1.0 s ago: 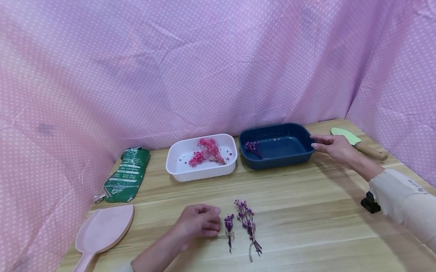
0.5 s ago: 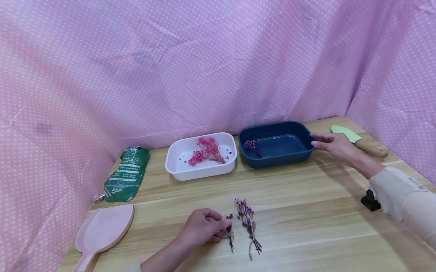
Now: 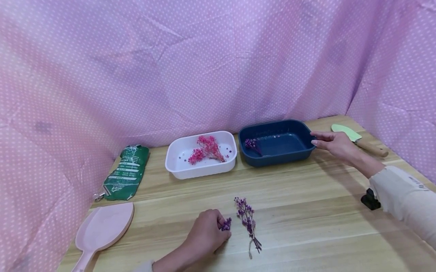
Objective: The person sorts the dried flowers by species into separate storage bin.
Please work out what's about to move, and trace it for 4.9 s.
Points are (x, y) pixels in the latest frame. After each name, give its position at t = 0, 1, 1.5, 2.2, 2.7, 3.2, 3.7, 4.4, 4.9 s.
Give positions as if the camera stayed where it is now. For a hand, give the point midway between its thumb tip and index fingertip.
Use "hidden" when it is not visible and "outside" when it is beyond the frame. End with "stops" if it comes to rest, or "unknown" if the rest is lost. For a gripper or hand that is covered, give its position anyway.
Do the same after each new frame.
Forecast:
small purple dried flower bunch: (225, 226) (229, 192) (240, 163) (253, 147) (259, 143) (263, 143) stops
left hand: (226, 235) (231, 194) (242, 164) (250, 145) (250, 136) (238, 148) (212, 179) (221, 210) (239, 221)

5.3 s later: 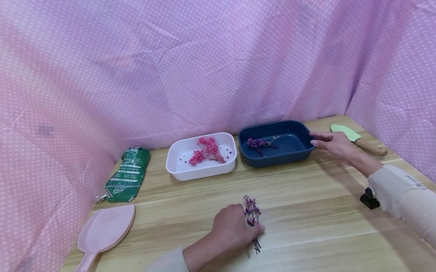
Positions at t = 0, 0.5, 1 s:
large purple dried flower bunch: (253, 221) (246, 214) (248, 193)
left hand: (252, 230) (246, 225) (250, 197)

